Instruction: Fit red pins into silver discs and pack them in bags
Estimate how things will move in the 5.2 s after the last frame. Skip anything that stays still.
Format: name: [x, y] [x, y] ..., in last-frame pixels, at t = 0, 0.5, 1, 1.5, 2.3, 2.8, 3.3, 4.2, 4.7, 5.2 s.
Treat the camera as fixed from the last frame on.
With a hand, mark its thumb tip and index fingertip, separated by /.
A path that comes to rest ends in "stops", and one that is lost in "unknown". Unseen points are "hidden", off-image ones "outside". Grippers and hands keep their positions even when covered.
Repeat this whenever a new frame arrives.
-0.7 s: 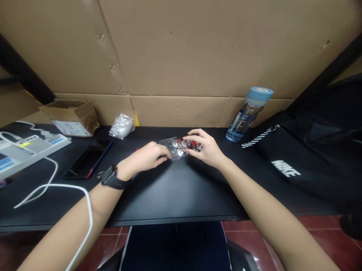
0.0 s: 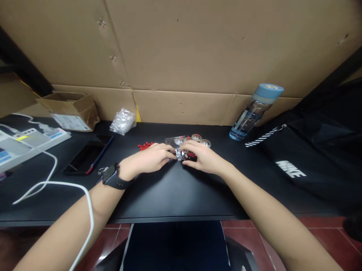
small clear plastic bag: [174, 147] [175, 145] [172, 148] [173, 149] [172, 151] [172, 149] [172, 150] [171, 149] [171, 151] [172, 158]
silver disc with red pin: [185, 155] [186, 156] [185, 160] [184, 163] [186, 161] [183, 161] [179, 160] [175, 157] [174, 153] [173, 153]
left hand: [169, 160]/[180, 161] [163, 162]/[179, 161] [169, 171]/[180, 163] [170, 172]/[180, 163] [165, 175]/[178, 167] [164, 175]/[178, 166] [164, 176]/[178, 166] [163, 178]/[178, 166] [164, 177]/[177, 167] [165, 179]/[180, 175]
right hand: [184, 163]/[178, 153] [184, 163]/[176, 155] [186, 168]/[180, 160] [188, 168]/[181, 163] [190, 165]/[183, 164] [187, 164]/[183, 163] [183, 163]/[180, 162] [181, 159]/[179, 160] [178, 154]/[180, 152] [175, 152]/[177, 151]

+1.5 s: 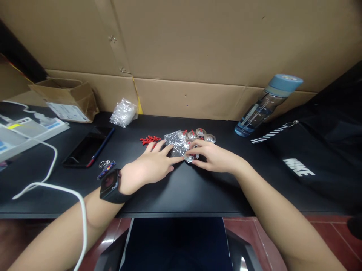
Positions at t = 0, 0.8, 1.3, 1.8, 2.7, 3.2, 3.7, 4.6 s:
small clear plastic bag: [176, 143] [175, 146] [176, 144] [175, 144] [175, 143] [174, 145] [176, 153] [181, 152]
silver disc with red pin: [189, 158] [191, 156] [187, 156] [184, 155] [179, 152] [178, 147] stops
left hand: [173, 166]/[184, 158] [169, 170]/[182, 161] [167, 169]/[182, 160] [167, 171]/[182, 161] [166, 172]/[182, 161] [167, 171]/[181, 161] [169, 174]/[184, 170] [172, 154]/[173, 153]
right hand: [193, 163]/[185, 158] [195, 161]/[188, 159] [192, 159]/[187, 158] [188, 158]/[184, 157] [186, 154]/[183, 155] [182, 148]/[184, 147] [179, 146]/[181, 145] [185, 151]/[184, 152]

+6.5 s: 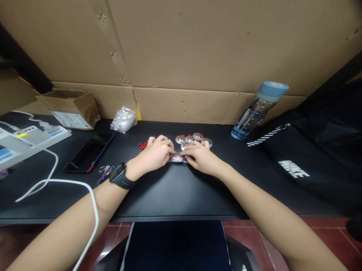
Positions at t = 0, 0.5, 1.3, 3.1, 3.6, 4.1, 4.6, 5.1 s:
small clear plastic bag: [178, 158] [177, 159] [154, 133] [149, 125] stops
silver disc with red pin: [178, 158] [177, 159] [155, 133] [150, 125] stops
small clear plastic bag: hidden hidden hidden [120, 116] [115, 112] [109, 107] [118, 116] [125, 115]
left hand: [170, 153]/[175, 156] [175, 163]/[171, 161] [148, 133]/[149, 124] [114, 119]/[113, 121] unknown
right hand: [186, 157]/[180, 158] [181, 164]/[175, 154] [188, 152]/[184, 136] [188, 155]/[183, 149] stops

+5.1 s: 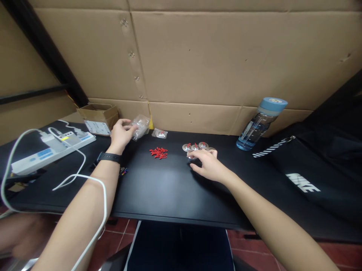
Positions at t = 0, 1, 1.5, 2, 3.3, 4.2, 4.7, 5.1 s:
small clear plastic bag: [140, 124] [136, 124] [120, 120] [119, 119] [181, 162] stops
silver disc with red pin: hidden hidden hidden hidden hidden [198, 139] [193, 145] [193, 146]
left hand: [136, 127]/[131, 123] [127, 122]/[129, 125] [116, 118]/[115, 120] [120, 120]/[119, 118] [187, 151]/[191, 147] [178, 147]/[191, 138] [190, 152]/[195, 140] [192, 152]/[193, 141]
right hand: [192, 164]/[188, 158] [192, 166]/[188, 162] [192, 166]/[189, 162] [192, 166]/[189, 162] [196, 158]/[192, 159] [208, 144]/[196, 138] [197, 149]/[193, 143] [194, 150]/[191, 144]

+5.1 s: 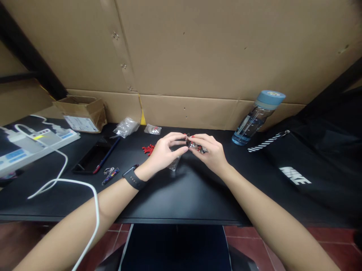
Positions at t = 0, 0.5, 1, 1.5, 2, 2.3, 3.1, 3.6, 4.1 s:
small clear plastic bag: [174, 162] [174, 162] [174, 162] [179, 159] [185, 162] [184, 162] stops
silver disc with red pin: [187, 142] [185, 142] [187, 144] [195, 142] [195, 161] [198, 163] [193, 159] [186, 164] [185, 163]
silver disc with red pin: [189, 142] [187, 144] [189, 145] [197, 143] [196, 162] [199, 164] [194, 160] [187, 165] [186, 164]
left hand: [188, 148]/[189, 137] [187, 146]/[187, 138] [188, 147]/[189, 140] [178, 165]/[183, 159] [179, 168]/[187, 164] [180, 167]/[186, 156] [180, 168]/[184, 158] stops
right hand: [190, 147]/[187, 140] [189, 147]/[186, 141] [189, 150]/[184, 139] [196, 149]/[193, 137] [199, 167]/[194, 163] [199, 167]/[197, 164] [190, 165]/[188, 160] [192, 170]/[184, 165] [189, 169]/[186, 162]

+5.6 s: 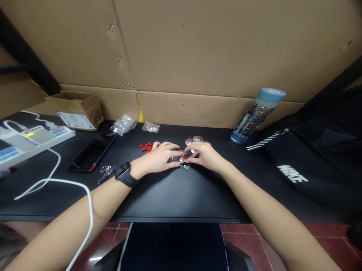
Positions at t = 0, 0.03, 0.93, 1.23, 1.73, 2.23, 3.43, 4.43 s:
small clear plastic bag: [181, 161] [181, 161] [179, 158] [182, 158] [184, 154] [183, 148] [184, 155] [183, 151]
silver disc with red pin: [182, 160] [182, 160] [179, 158] [176, 156] [179, 154] [182, 151] [183, 156] [183, 153]
silver disc with red pin: [183, 160] [183, 160] [180, 159] [177, 157] [180, 155] [183, 152] [184, 157] [184, 154]
left hand: [181, 164]/[185, 156] [181, 164]/[186, 156] [180, 169]/[184, 157] [179, 161]/[179, 154] [180, 154]/[180, 156] [179, 143]/[176, 144] [176, 155]/[175, 150] [175, 147]/[177, 140]
right hand: [185, 162]/[185, 155] [185, 162]/[185, 155] [184, 162]/[181, 153] [197, 153]/[187, 152] [191, 155]/[191, 156] [195, 140]/[196, 141] [194, 158]/[187, 145] [193, 152]/[183, 149]

